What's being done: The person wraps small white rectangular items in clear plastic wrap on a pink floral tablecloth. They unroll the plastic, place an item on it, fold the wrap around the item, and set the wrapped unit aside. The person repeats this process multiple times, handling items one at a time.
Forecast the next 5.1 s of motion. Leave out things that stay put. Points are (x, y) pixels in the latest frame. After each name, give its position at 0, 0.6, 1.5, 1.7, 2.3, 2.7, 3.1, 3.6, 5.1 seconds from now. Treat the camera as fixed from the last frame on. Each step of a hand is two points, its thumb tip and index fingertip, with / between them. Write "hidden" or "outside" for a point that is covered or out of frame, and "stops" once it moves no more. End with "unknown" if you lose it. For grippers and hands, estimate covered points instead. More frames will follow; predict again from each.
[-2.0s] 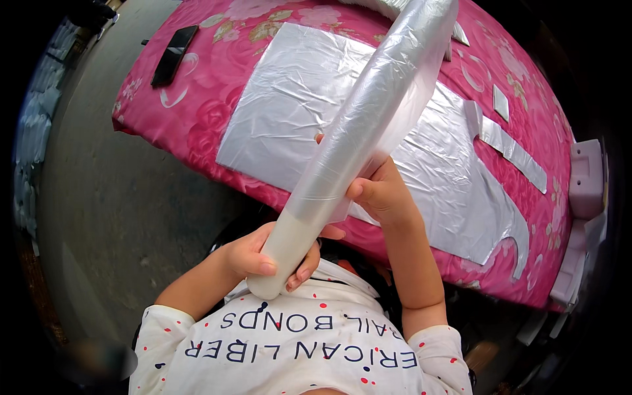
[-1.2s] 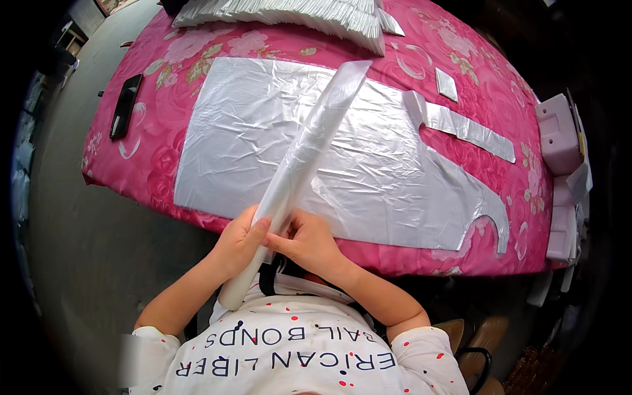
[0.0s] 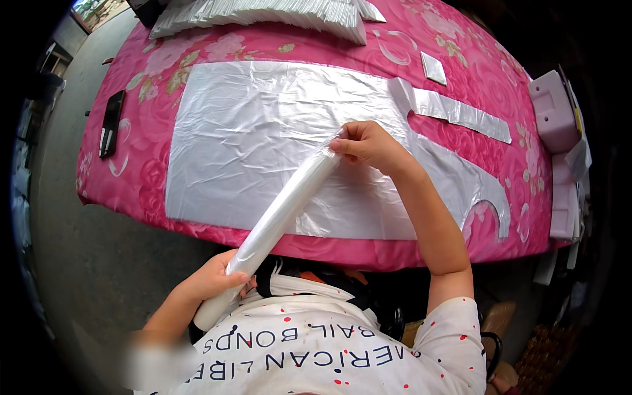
cream plastic tube: (262, 240) (237, 275) (326, 168) (326, 168) (419, 135) (364, 190) (352, 163) (376, 169) (344, 113)
folded translucent white plastic sheet: (291, 200) (391, 156) (336, 146) (347, 141) (340, 163) (337, 164) (323, 174) (325, 183) (339, 198)
left hand: (251, 278)/(257, 264) (204, 306)/(214, 292) (299, 259)/(306, 201) (305, 261)/(313, 205) (319, 272)/(331, 224) (302, 262)/(324, 230) (303, 258)/(324, 239) (305, 269)/(334, 234) (323, 226)/(322, 189)
right hand: (330, 143)/(337, 152) (446, 119)/(445, 122) (366, 100)/(369, 104) (380, 78)/(386, 75) (422, 154)/(428, 129) (385, 208)/(378, 176) (357, 177)/(350, 150) (390, 185)/(384, 154) (349, 208)/(349, 198)

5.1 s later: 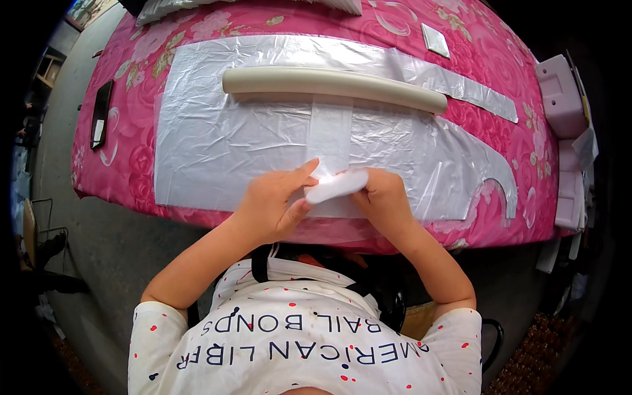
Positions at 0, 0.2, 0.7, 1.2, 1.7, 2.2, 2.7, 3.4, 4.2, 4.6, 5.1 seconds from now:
folded translucent white plastic sheet: (333, 176) (335, 140) (335, 158) (327, 186) (334, 137) (330, 143) (329, 183) (325, 158) (329, 158) (316, 162) (327, 165)
left hand: (316, 206)/(315, 166) (324, 204)/(313, 146) (314, 199)/(296, 138) (305, 209)/(320, 192) (326, 200)/(330, 156) (315, 186)/(328, 149) (307, 215)/(323, 194) (315, 173)/(293, 126) (343, 198)/(318, 127) (318, 212)/(298, 139) (297, 221)/(288, 174)
right hand: (345, 186)/(344, 176) (344, 165)/(347, 172) (344, 192)/(346, 180) (347, 205)/(339, 192) (344, 164)/(348, 175) (354, 166)/(339, 140) (351, 195)/(337, 184) (339, 163)/(351, 181) (367, 184)/(383, 173) (340, 178)/(352, 161) (341, 183)/(350, 178)

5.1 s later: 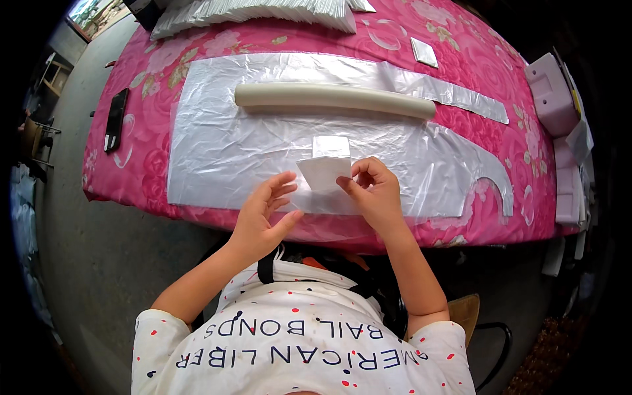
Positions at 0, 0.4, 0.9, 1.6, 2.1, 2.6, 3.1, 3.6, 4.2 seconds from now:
folded translucent white plastic sheet: (327, 168) (325, 225) (334, 205) (312, 202) (330, 184) (330, 167) (329, 168) (331, 169) (328, 183)
left hand: (300, 217)/(292, 176) (300, 197)/(327, 202) (325, 270)/(334, 212) (304, 218)/(311, 208) (294, 215)/(294, 162) (312, 239)/(321, 205) (311, 238)/(322, 204) (306, 225)/(312, 215) (304, 213)/(320, 188)
right hand: (340, 184)/(348, 179) (346, 242)/(350, 240) (341, 223)/(355, 212) (337, 221)/(337, 192) (349, 175)/(344, 172) (330, 212)/(328, 180) (347, 181)/(343, 150) (351, 201)/(333, 184) (344, 205)/(338, 192)

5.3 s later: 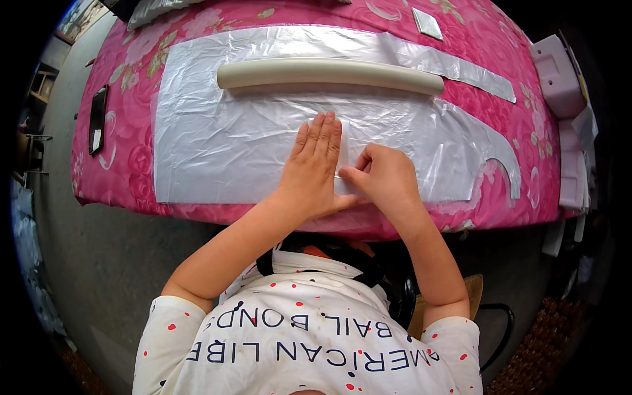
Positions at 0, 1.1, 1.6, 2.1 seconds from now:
cream plastic tube: (332, 72) (332, 72) (332, 72) (354, 61)
folded translucent white plastic sheet: (336, 154) (267, 258) (438, 24) (443, 16)
left hand: (358, 195)/(335, 120) (276, 241)/(273, 228) (243, 172)/(241, 147) (260, 148)/(258, 98)
right hand: (350, 171)/(364, 172) (289, 232)/(288, 222) (442, 27)/(448, 29) (375, 85)/(363, 48)

